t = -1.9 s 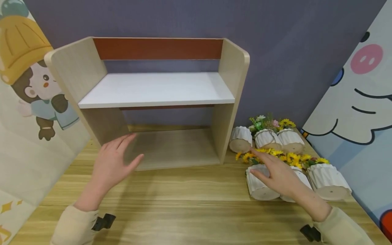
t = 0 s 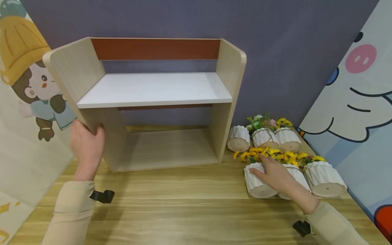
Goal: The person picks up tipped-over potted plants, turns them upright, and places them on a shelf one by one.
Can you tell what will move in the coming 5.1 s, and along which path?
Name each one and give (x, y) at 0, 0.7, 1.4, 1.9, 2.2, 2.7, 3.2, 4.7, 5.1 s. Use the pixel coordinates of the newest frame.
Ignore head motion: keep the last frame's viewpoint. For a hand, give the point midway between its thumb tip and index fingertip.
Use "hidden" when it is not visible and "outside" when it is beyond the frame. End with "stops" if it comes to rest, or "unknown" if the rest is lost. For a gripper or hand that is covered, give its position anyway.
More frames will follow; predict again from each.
white pot of yellow sunflowers: (258, 178) (258, 178) (258, 177) (257, 178) (255, 176) (248, 171) (248, 173) stops
right hand: (257, 162) (251, 160) (251, 162) (252, 161) (250, 160) (248, 164) (251, 172) (253, 169) (255, 167)

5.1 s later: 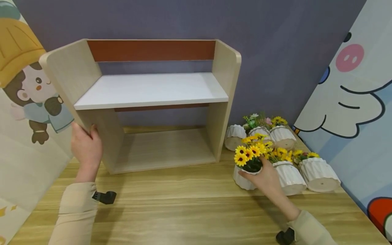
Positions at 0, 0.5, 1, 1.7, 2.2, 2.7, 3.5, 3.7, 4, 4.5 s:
white pot of yellow sunflowers: (247, 171) (243, 172) (234, 163) (217, 144) (207, 134) (195, 123) (178, 86) (175, 82) (174, 81) (170, 78)
right hand: (253, 164) (247, 163) (238, 153) (219, 134) (207, 122) (193, 109) (177, 71) (174, 66) (173, 67) (169, 65)

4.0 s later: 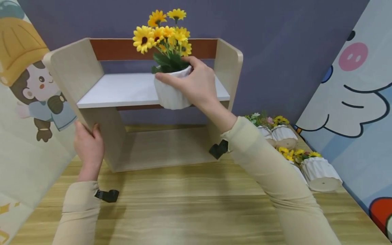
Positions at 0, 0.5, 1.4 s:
white pot of yellow sunflowers: (173, 80) (169, 77) (133, 72)
right hand: (172, 66) (168, 63) (132, 59)

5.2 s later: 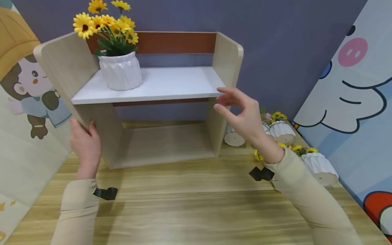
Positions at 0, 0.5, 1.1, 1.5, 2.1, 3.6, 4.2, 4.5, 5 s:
white pot of yellow sunflowers with twine: (285, 165) (285, 165) (285, 165) (285, 165) (285, 165) (283, 169) (282, 169) (281, 168) (274, 165)
right hand: (218, 98) (229, 112) (242, 128) (251, 135) (265, 142) (284, 161) (280, 161) (281, 159) (277, 157)

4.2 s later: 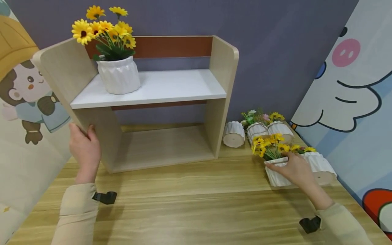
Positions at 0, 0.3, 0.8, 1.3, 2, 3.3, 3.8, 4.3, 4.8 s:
white pot of yellow sunflowers with twine: (279, 167) (277, 167) (271, 164) (274, 168) (275, 172) (270, 171) (266, 161) (260, 148) (250, 135)
right hand: (278, 161) (279, 159) (275, 156) (282, 164) (284, 168) (278, 164) (279, 153) (270, 140) (259, 125)

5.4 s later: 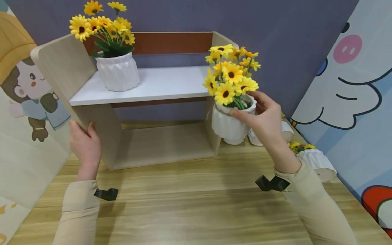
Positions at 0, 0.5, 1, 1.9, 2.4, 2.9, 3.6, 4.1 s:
white pot of yellow sunflowers with twine: (233, 114) (214, 96) (199, 81) (179, 72) (167, 66) (159, 63) (156, 62) (157, 61)
right hand: (241, 101) (221, 82) (203, 66) (182, 57) (171, 52) (163, 50) (159, 49) (164, 59)

